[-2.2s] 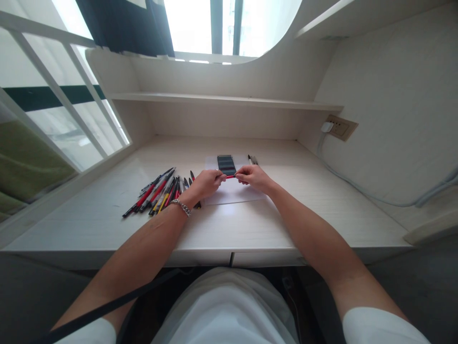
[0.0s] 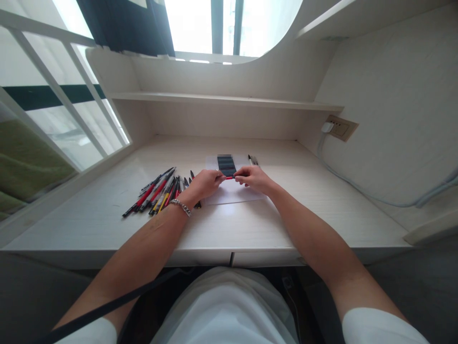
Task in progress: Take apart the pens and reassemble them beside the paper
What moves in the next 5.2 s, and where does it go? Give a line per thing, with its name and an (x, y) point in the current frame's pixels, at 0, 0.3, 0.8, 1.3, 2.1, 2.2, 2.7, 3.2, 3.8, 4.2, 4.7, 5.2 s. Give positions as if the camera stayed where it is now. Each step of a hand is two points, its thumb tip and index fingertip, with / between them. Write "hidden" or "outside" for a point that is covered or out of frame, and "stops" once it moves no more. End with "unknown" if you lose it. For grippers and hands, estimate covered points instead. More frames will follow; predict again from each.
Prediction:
red pen barrel: (224, 178) (222, 180) (218, 176) (215, 175) (216, 177) (216, 177) (214, 175) (214, 175) (218, 178) (216, 174) (215, 175) (222, 176)
thin pen ink refill: hidden hidden hidden (224, 176) (226, 177) (226, 177) (224, 175) (223, 175) (228, 177) (233, 175) (234, 184) (234, 184)
left hand: (225, 178)/(223, 183) (227, 182)/(232, 179) (220, 179)/(226, 178) (215, 177)/(221, 176) (216, 178)/(221, 177) (216, 179)/(222, 177) (214, 177)/(219, 176) (215, 177)/(220, 176) (219, 180)/(225, 179) (216, 177)/(222, 175) (219, 177)/(221, 174) (226, 177)/(228, 177)

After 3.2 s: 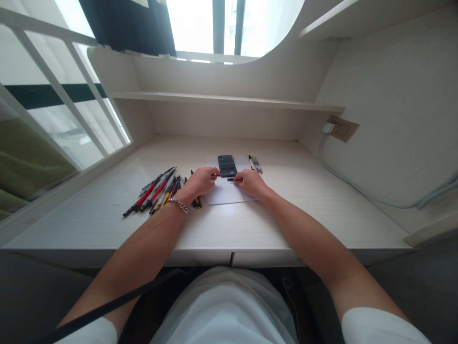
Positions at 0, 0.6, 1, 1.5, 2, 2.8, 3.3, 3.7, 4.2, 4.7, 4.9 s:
red pen barrel: (215, 175) (219, 178) (216, 174) (215, 175) (222, 176) (222, 177) (221, 176) (221, 176) (221, 176) (224, 178) (226, 179)
thin pen ink refill: (224, 175) (229, 177) (233, 175) (235, 184) stops
left hand: (215, 177)/(220, 176) (220, 180)/(225, 179) (217, 177)/(222, 175) (219, 177)/(221, 174) (226, 177)/(229, 177) (224, 177)/(226, 178) (224, 177)/(225, 177) (224, 177)/(225, 178) (224, 177)/(225, 177) (224, 178)/(227, 177) (229, 181)/(232, 179)
right hand: (235, 182)/(233, 182) (234, 176)/(231, 177) (243, 174)/(240, 176) (242, 183)/(241, 184) (231, 173)/(230, 180) (236, 176)/(233, 172) (235, 177)/(236, 183) (231, 183)/(230, 184) (231, 185)/(229, 184) (232, 179)/(232, 175) (232, 179)/(231, 178)

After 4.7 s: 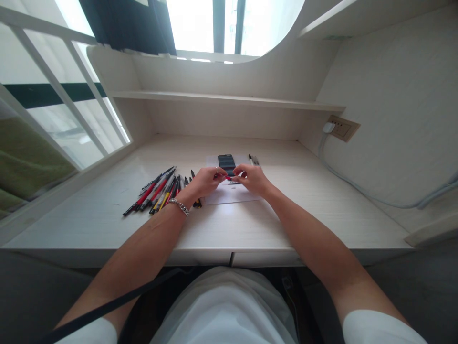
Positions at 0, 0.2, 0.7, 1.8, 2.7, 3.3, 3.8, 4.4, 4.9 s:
red pen barrel: (224, 178) (226, 179) (230, 182) (231, 191) (224, 171) (225, 174) (226, 175) (227, 177) (223, 172)
right hand: (232, 179)/(232, 175) (232, 179)/(231, 178) (241, 183)/(239, 182) (243, 191)/(242, 188) (237, 183)/(234, 182) (240, 170)/(238, 170) (240, 171)/(236, 171) (235, 173)/(233, 173) (243, 181)/(241, 181)

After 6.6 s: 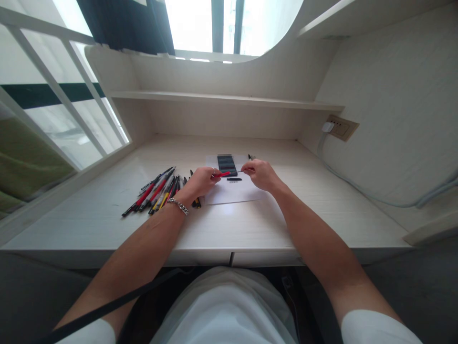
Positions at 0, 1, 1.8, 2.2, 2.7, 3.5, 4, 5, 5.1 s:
black pen grip section: (234, 180) (234, 180) (234, 180) (234, 180) (234, 180) (235, 178) (249, 166) (247, 168) (245, 169)
right hand: (245, 170)/(241, 172) (241, 173)/(240, 174) (249, 168)/(245, 168) (248, 167)/(243, 167) (242, 171)/(237, 174) (237, 179)/(238, 179) (254, 166)/(249, 165) stops

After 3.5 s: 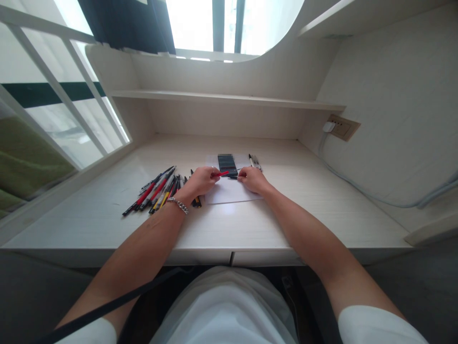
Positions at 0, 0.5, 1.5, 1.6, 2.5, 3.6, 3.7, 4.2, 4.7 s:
black pen grip section: (235, 178) (249, 165) (247, 167) (246, 168) (239, 175) (239, 174) (239, 174) (239, 175) (240, 178)
right hand: (238, 178)/(238, 179) (255, 165)/(250, 164) (254, 166)/(249, 166) (253, 167)/(248, 167) (241, 171)/(239, 174) (240, 174)/(239, 173) (241, 177)/(239, 173) (237, 177)/(237, 176) (236, 177)/(239, 184)

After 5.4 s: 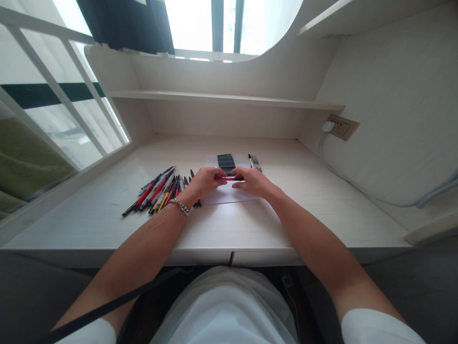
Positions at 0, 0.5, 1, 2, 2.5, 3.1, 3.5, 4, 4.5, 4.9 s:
red pen barrel: (227, 178) (240, 162) (268, 155) (262, 158) (247, 167) (242, 169) (244, 168) (249, 166) (239, 170) (238, 174)
black pen grip section: (240, 178) (249, 171) (259, 176) (250, 178) (230, 175) (227, 176) (230, 174) (230, 171) (223, 172) (221, 172)
left hand: (226, 182)/(227, 178) (228, 174)/(224, 166) (227, 177)/(225, 175) (209, 175)/(216, 171) (213, 182)/(218, 176) (214, 184)/(220, 180) (214, 184)/(220, 179) (226, 175)/(225, 176) (222, 175)/(222, 176) (219, 173)/(219, 172)
right hand: (233, 187)/(230, 175) (237, 168)/(237, 171) (275, 136)/(263, 160) (259, 144)/(249, 162) (229, 172)/(232, 173) (228, 174)/(227, 176) (228, 172)/(228, 174) (228, 168)/(231, 171) (243, 156)/(242, 168) (241, 173)/(244, 179)

